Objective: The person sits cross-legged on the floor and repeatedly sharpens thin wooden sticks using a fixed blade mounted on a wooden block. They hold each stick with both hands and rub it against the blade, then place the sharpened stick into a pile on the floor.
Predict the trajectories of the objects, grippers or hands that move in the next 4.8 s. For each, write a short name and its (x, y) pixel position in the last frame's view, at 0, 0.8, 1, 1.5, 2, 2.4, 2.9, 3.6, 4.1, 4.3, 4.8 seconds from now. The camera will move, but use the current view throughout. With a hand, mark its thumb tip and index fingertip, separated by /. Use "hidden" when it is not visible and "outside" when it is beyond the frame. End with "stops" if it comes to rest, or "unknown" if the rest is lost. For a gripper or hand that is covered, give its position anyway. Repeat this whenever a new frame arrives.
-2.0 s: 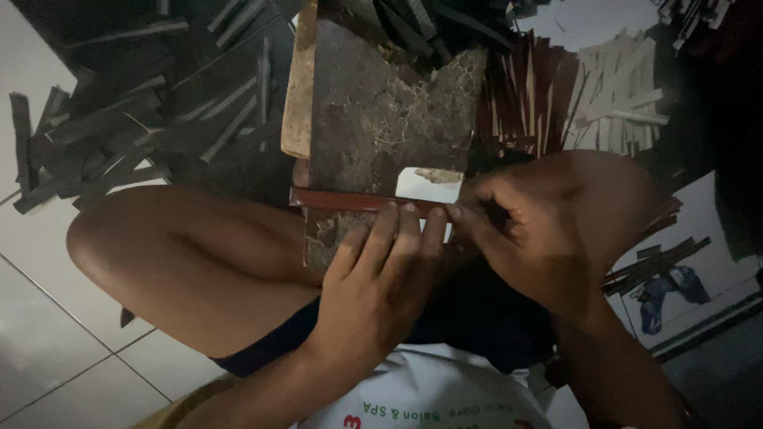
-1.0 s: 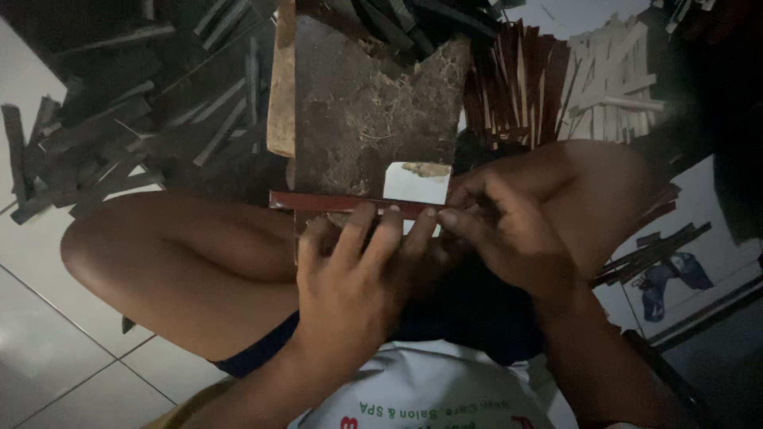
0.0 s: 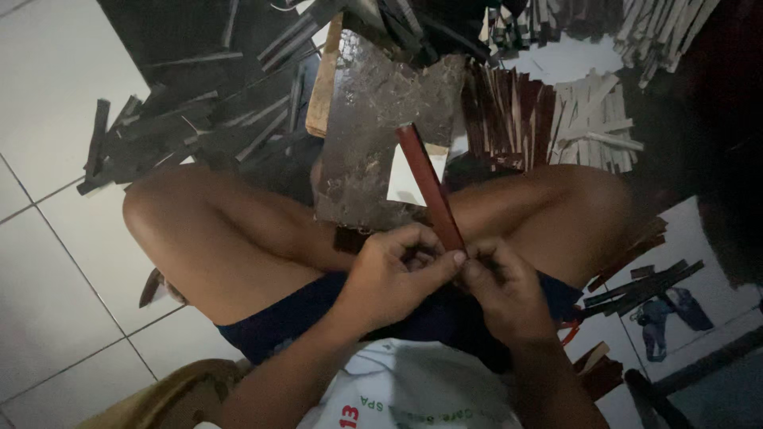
reddish-brown strip: (432, 194) (439, 263) (539, 298) (643, 232) hidden hidden hidden hidden hidden hidden hidden
reddish-brown strip: hidden hidden hidden hidden hidden hidden hidden (544, 111) (431, 165) (394, 170) (374, 166)
black strip: hidden hidden hidden hidden hidden hidden hidden (375, 173) (397, 185) (376, 175) (376, 178)
left hand: (457, 258)/(453, 254) (413, 196)/(419, 206) (409, 219)/(420, 210) (370, 201)/(371, 202) (356, 179)/(361, 176) (357, 6)/outside outside (386, 193)/(365, 148) (372, 203)/(365, 174) (321, 156)/(311, 133) (342, 145)/(329, 123)
right hand: (467, 261)/(461, 254) (466, 321)/(461, 323) (551, 325)/(543, 324) (619, 256)/(624, 255) (514, 110)/(537, 95) (505, 104)/(521, 106) (502, 110)/(533, 106) (536, 103)/(548, 99) (450, 165)/(441, 160) (404, 177)/(406, 171) (395, 176)/(401, 177)

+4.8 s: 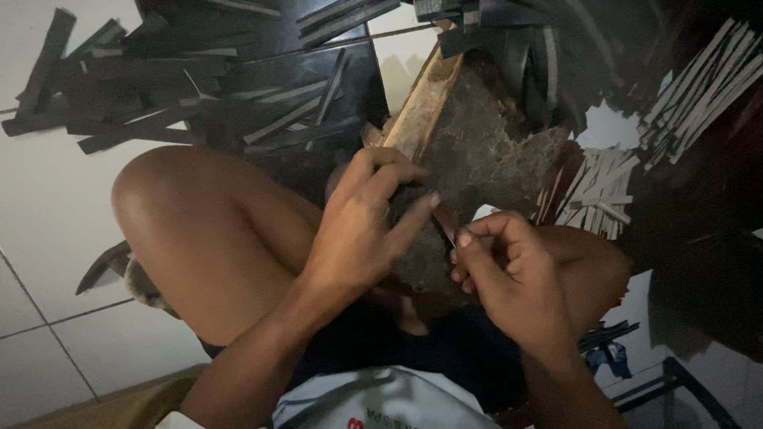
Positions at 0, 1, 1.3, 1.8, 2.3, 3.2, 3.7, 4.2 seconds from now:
reddish-brown strip: (451, 229) (431, 240) (428, 238) (425, 239) (423, 233) (416, 214) (416, 215) (420, 210)
left hand: (429, 203)/(422, 175) (427, 221)/(441, 219) (436, 264)/(446, 234) (444, 281)/(455, 238) (437, 265)/(454, 242) (449, 306)/(471, 259) (453, 293)/(471, 258) (443, 277)/(466, 259)
right hand: (464, 239)/(465, 238) (472, 267)/(476, 264) (474, 265)/(483, 264) (481, 286)/(497, 290) (482, 277)/(491, 277) (492, 275)/(496, 271) (508, 288)/(506, 264) (495, 296)/(498, 267)

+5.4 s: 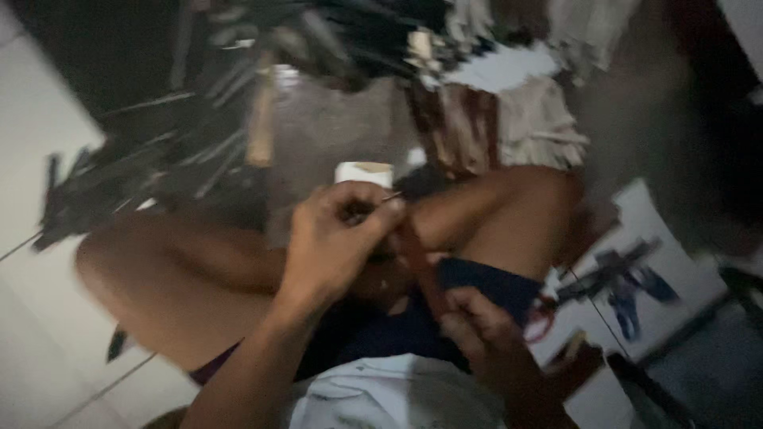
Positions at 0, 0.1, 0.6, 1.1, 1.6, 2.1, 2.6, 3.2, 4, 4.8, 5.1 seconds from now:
reddish-brown strip: (420, 262) (415, 275) (596, 220) hidden hidden hidden hidden hidden hidden hidden hidden
reddish-brown strip: hidden hidden hidden hidden hidden (466, 77) (484, 117) (358, 196) (336, 203) (342, 210) (341, 209)
black strip: hidden hidden hidden hidden hidden hidden (342, 166) (328, 206) (332, 210) hidden hidden
left hand: (391, 212)/(391, 216) (400, 207)/(400, 207) (342, 204)/(345, 204) (308, 179)/(313, 168) (219, 99)/(211, 73) outside (294, 190)/(311, 143) (298, 216)/(293, 190) (300, 222)/(296, 182) (328, 257)/(301, 193) (316, 241)/(311, 199)
right hand: (446, 318)/(442, 313) (455, 326)/(454, 320) (564, 262)/(567, 265) (475, 116)/(476, 97) (427, 96)/(430, 52) (458, 84)/(470, 96) (487, 143)/(492, 125) (382, 210)/(376, 200) (362, 210)/(363, 208) (368, 226)/(376, 219) (372, 227)/(378, 219)

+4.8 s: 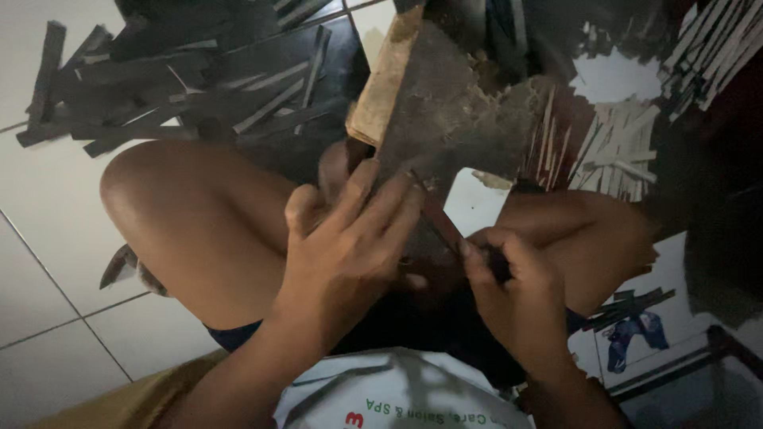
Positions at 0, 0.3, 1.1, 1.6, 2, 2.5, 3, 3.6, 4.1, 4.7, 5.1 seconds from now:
reddish-brown strip: (444, 224) (441, 222) (424, 200) (427, 210) (423, 205) (427, 209) (424, 208) (460, 221) (503, 244) (430, 197) (418, 198)
black strip: hidden hidden hidden hidden hidden hidden hidden (445, 218) (488, 223) (426, 204) (418, 198)
left hand: (415, 272)/(411, 198) (407, 252)/(419, 207) (409, 257)/(419, 192) (421, 276)/(429, 207) (432, 284)/(447, 224) (448, 286)/(463, 236) (427, 270)/(450, 234) (457, 281)/(449, 248) (499, 297)/(496, 270) (370, 189)/(359, 139) (382, 188)/(370, 155)
right hand: (465, 248)/(474, 242) (467, 250)/(474, 242) (448, 223)/(459, 212) (475, 245)/(483, 242) (471, 248)/(486, 255) (504, 257)/(503, 245) (477, 273)/(469, 246) (487, 262)/(497, 250) (501, 304)/(484, 298) (487, 239)/(484, 226) (458, 238)/(463, 210)

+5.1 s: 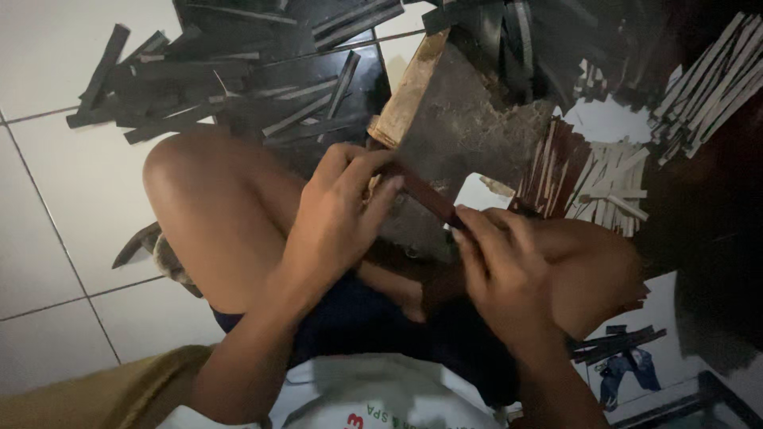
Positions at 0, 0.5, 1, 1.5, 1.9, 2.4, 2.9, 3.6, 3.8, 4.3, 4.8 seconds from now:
reddish-brown strip: (428, 197) (433, 206) (427, 198) (423, 199) (413, 189) (402, 183) (413, 194) (466, 247) (464, 277) (496, 323) (479, 287)
left hand: (397, 184)/(390, 155) (400, 203)/(396, 182) (393, 174)/(383, 156) (392, 171)/(385, 156) (395, 171)/(384, 153) (385, 164)/(377, 150) (390, 170)/(382, 167) (468, 237)/(454, 240) (456, 208)/(457, 206) (518, 315)/(504, 305) (484, 261)/(481, 265)
right hand: (460, 238)/(466, 211) (461, 238)/(457, 221) (453, 236)/(452, 217) (466, 243)/(445, 214) (429, 220)/(423, 193) (420, 208)/(409, 185) (425, 216)/(401, 178) (474, 266)/(462, 251) (464, 306)/(458, 300) (492, 324)/(483, 310) (487, 346)/(493, 348)

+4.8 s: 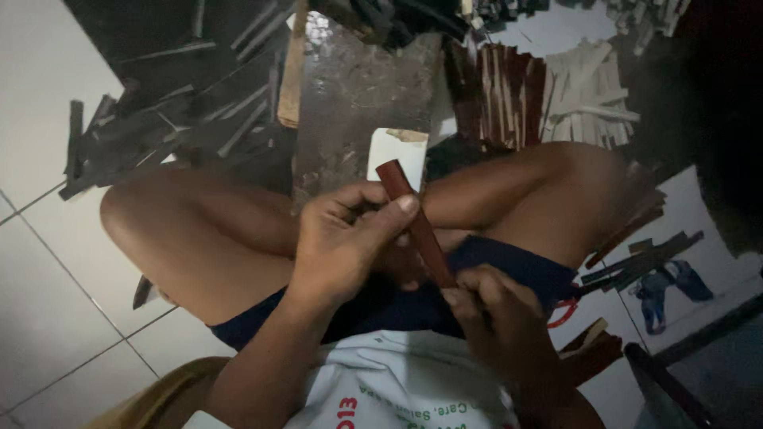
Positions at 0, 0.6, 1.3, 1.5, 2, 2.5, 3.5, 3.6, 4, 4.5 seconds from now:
reddish-brown strip: (421, 232) (664, 210) hidden hidden hidden hidden hidden hidden hidden hidden
reddish-brown strip: hidden hidden hidden hidden hidden (543, 56) (357, 162) stops
black strip: hidden hidden hidden hidden hidden hidden (334, 165) (334, 165) (348, 170) (352, 175)
left hand: (404, 203)/(407, 209) (316, 192)/(319, 193) (303, 153)/(302, 141) (278, 160)/(280, 149) (304, 7)/outside outside (306, 154)/(307, 134) (305, 157)/(307, 136) (317, 155)/(308, 137) (322, 158)/(317, 139)
right hand: (452, 289)/(463, 290) (634, 255)/(619, 257) (510, 79)/(529, 71) (470, 85)/(491, 79) (489, 60)/(501, 63) (564, 56)/(556, 54) (392, 169)/(396, 169) (391, 167)/(395, 169) (385, 169)/(390, 173) (389, 175)/(397, 174)

